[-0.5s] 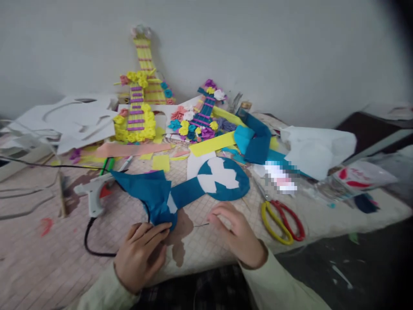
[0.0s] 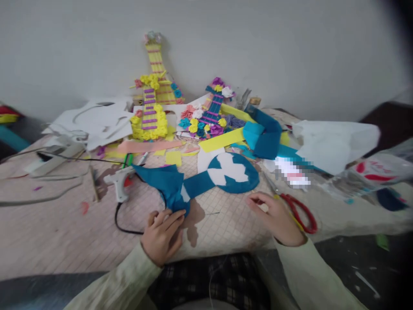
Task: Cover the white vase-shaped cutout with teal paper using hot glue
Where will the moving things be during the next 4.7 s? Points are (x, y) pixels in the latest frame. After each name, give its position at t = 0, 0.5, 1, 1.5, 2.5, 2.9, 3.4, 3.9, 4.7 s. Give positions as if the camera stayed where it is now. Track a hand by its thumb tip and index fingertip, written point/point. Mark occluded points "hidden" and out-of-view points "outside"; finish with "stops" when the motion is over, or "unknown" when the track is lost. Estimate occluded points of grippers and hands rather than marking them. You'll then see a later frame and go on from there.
left hand: (178, 231)/(185, 222) (178, 233)/(184, 220) (178, 232)/(184, 220) (178, 231)/(184, 219) (180, 232)/(185, 216) (179, 224)/(183, 215) (179, 228)/(188, 220) (180, 235)/(189, 229) (225, 216)/(230, 206)
right hand: (247, 202)/(246, 204) (188, 209)/(185, 211) (185, 206)/(182, 210) (181, 206)/(181, 210) (194, 206)/(192, 211) (233, 214)/(229, 218) (256, 162)/(256, 164) (244, 157)/(247, 158) (230, 203)/(226, 202)

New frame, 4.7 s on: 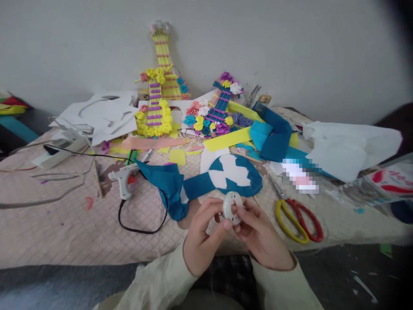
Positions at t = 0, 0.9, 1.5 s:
small white plastic spool: (232, 208) (227, 214) (227, 226)
left hand: (230, 222)/(236, 212) (229, 231)/(230, 223) (231, 241)/(228, 235)
right hand: (236, 208)/(232, 205) (248, 220)/(241, 209) (238, 224)/(238, 224)

